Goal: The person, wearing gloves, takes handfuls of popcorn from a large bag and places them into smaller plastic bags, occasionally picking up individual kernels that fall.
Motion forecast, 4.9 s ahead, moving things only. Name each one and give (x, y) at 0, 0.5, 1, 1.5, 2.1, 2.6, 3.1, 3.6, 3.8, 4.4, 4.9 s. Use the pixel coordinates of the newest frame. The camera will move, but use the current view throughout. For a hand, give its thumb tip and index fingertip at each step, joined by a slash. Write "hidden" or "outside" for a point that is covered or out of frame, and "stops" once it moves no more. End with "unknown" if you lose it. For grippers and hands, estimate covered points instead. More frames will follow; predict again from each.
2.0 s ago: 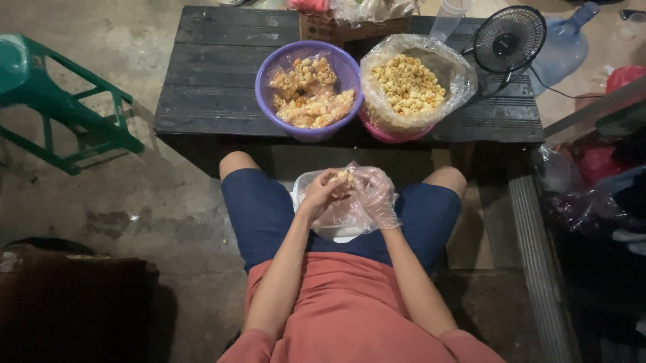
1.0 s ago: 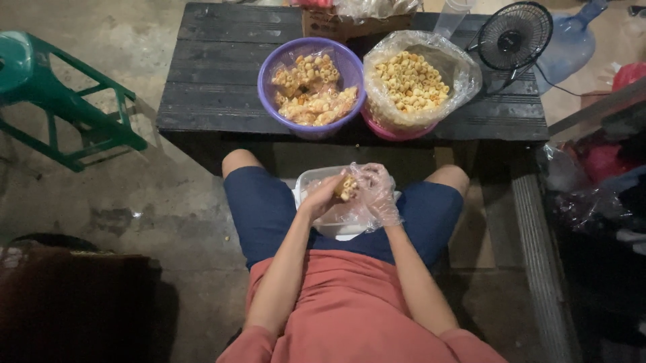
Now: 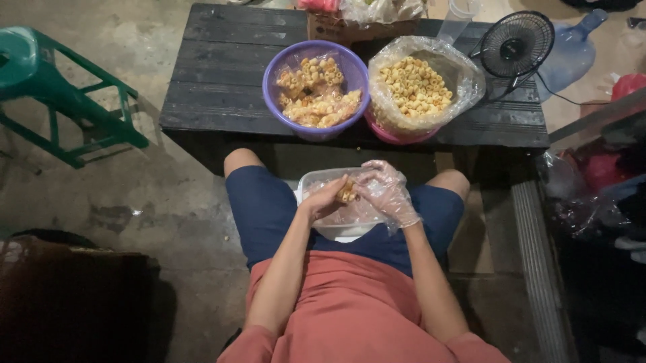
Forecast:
handful of popcorn: hidden hidden hidden hidden hidden (412, 95) (363, 174) (362, 184) hidden hidden hidden
left hand: (348, 175)/(356, 179) (346, 172)/(351, 171) (334, 163)/(351, 160) (346, 171)/(358, 166) (352, 176)/(353, 163) (360, 181)/(352, 161) (353, 188)/(347, 167) (356, 190)/(350, 168) (357, 190)/(351, 169) (358, 189)/(351, 171) (352, 180)/(351, 175)
right hand: (352, 192)/(361, 181) (361, 173)/(363, 165) (412, 99)/(415, 96) (410, 94)/(414, 94) (411, 93)/(415, 96) (408, 100)/(406, 103) (360, 174)/(363, 167) (360, 181)/(356, 167) (363, 183)/(359, 164) (358, 179)/(363, 176) (358, 178)/(365, 177)

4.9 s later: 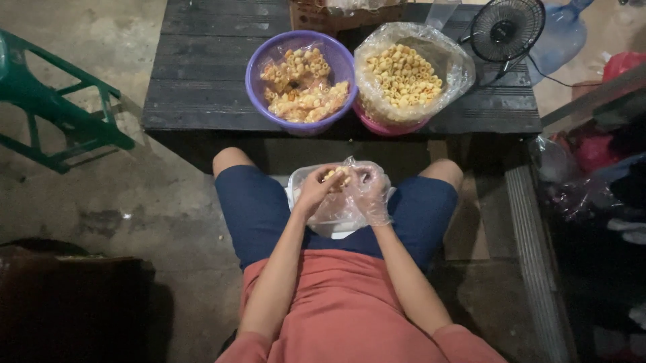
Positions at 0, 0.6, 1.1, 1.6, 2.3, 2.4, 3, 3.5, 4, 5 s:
small clear bag of popcorn: (336, 176) (336, 176) (337, 178) (338, 189) (337, 193) (337, 192) (338, 187) (332, 179) (338, 181) (339, 180)
handful of popcorn: hidden hidden hidden hidden hidden hidden hidden hidden (390, 80) (364, 174)
left hand: (344, 173)/(342, 167) (343, 175)/(340, 166) (346, 175)/(343, 169) (341, 170)/(339, 178) (342, 171)/(346, 178) (344, 171)/(347, 177) (338, 162)/(348, 172) (329, 156)/(344, 164) (334, 157)/(347, 163) (354, 185)/(351, 164)
right hand: (349, 170)/(356, 169) (349, 174)/(355, 173) (345, 175)/(353, 169) (343, 176)/(349, 173) (341, 179)/(348, 177) (340, 178)/(348, 177) (368, 155)/(366, 153) (390, 78)/(388, 70) (384, 87)/(382, 84) (360, 172)/(364, 164)

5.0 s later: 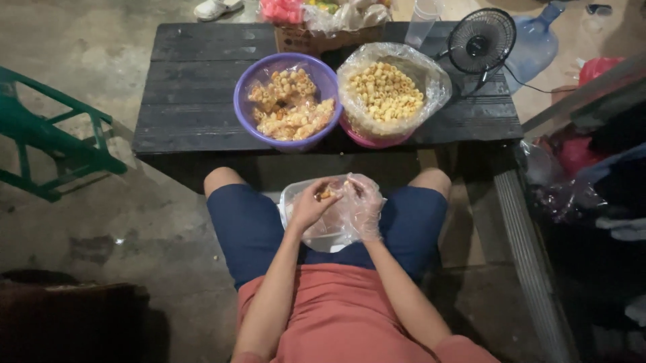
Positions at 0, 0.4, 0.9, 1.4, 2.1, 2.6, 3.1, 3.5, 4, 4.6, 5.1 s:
handful of popcorn: (350, 187) (342, 188) (335, 186) (324, 193) hidden hidden hidden hidden hidden hidden hidden
left hand: (342, 198)/(337, 177) (338, 202)/(333, 180) (339, 201)/(332, 180) (335, 200)/(329, 177) (312, 176)/(329, 186) (317, 177)/(334, 189) (313, 173)/(333, 181) (316, 168)/(336, 178) (314, 168)/(334, 177) (332, 186)/(330, 170) (342, 194)/(332, 170)
right hand: (347, 185)/(350, 177) (339, 185)/(345, 179) (335, 189)/(337, 180) (328, 196)/(332, 187) (344, 191)/(343, 189) (345, 177)/(344, 175) (379, 95)/(377, 93) (376, 87)/(375, 89) (365, 86)/(363, 83) (357, 82)/(358, 84) (362, 90)/(360, 89)

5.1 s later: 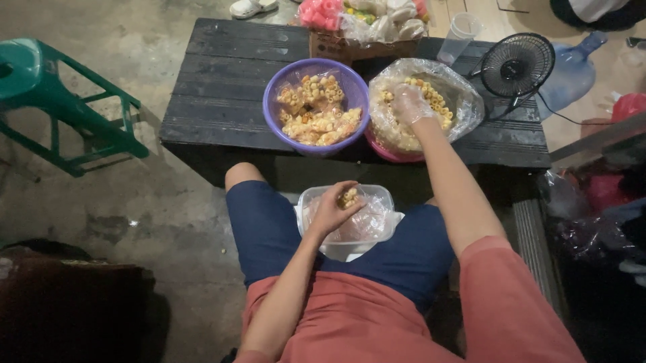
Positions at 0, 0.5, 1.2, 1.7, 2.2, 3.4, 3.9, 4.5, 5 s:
small clear bag of popcorn: (348, 198) (347, 196) (345, 201) (344, 203) (344, 209) (341, 209) (343, 205) (347, 208) (322, 127)
handful of popcorn: (394, 97) (414, 93) (359, 198) (352, 199) hidden hidden hidden hidden hidden
left hand: (364, 206)/(357, 181) (360, 199)/(354, 179) (351, 208)/(348, 184) (352, 207)/(344, 190) (342, 201)/(340, 189) (341, 196)/(346, 190) (352, 208)/(348, 194) (347, 203)/(347, 198) (316, 131)/(319, 128)
right hand: (395, 104)/(392, 102) (397, 93)/(403, 89) (355, 199)/(357, 188) (358, 202)/(356, 186) (381, 203)/(377, 180) (342, 210)/(347, 201) (350, 203)/(353, 197) (359, 199)/(363, 196) (364, 194)/(363, 193)

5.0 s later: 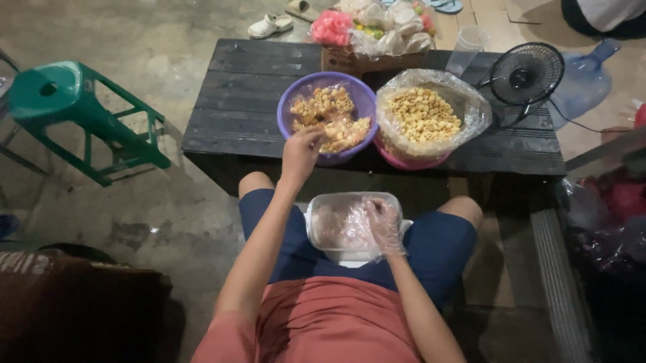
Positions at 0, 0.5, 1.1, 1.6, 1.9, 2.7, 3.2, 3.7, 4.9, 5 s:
small empty clear plastic bag: hidden hidden (351, 210) (346, 209) (338, 205) (348, 217) (351, 216) (358, 218) (342, 213) (346, 211)
left hand: (323, 138)/(326, 135) (344, 167)/(343, 162) (353, 214)/(353, 199) (344, 199)/(349, 196) (324, 193)/(331, 191) (338, 197)/(355, 205) (352, 198)/(362, 204) (365, 210)/(361, 208) (325, 191)/(329, 190) (342, 199)/(337, 188)
right hand: (371, 199)/(369, 198) (359, 219)/(367, 208) (354, 208)/(356, 206) (350, 212)/(353, 204) (355, 217)/(353, 211) (361, 210)/(365, 206) (358, 212)/(356, 203) (352, 213)/(349, 213) (363, 208)/(363, 207) (357, 210)/(360, 210)

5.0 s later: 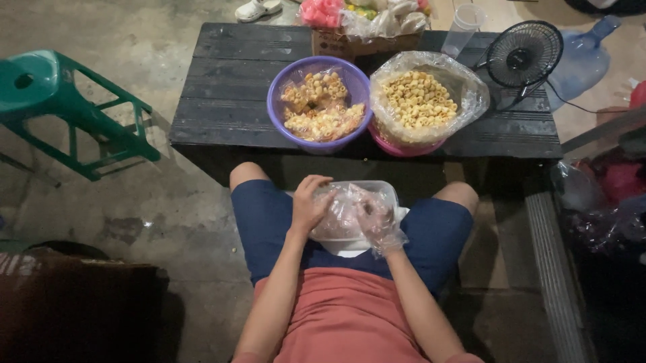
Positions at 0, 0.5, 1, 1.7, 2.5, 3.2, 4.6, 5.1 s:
small empty clear plastic bag: (341, 202) (338, 199) (342, 184) (340, 193) (331, 198) (342, 202) (350, 209) (345, 204)
left hand: (337, 189)/(332, 178) (321, 178)/(326, 189) (325, 179)/(330, 184) (321, 177)/(322, 178) (301, 173)/(305, 177) (334, 187)/(331, 193) (355, 202)/(361, 207) (333, 179)/(355, 190)
right hand: (353, 200)/(356, 200) (345, 209)/(345, 190) (366, 196)/(361, 176) (363, 193)/(360, 184) (361, 197)/(356, 186) (360, 197)/(357, 192) (359, 211)/(354, 209) (405, 100)/(423, 76)

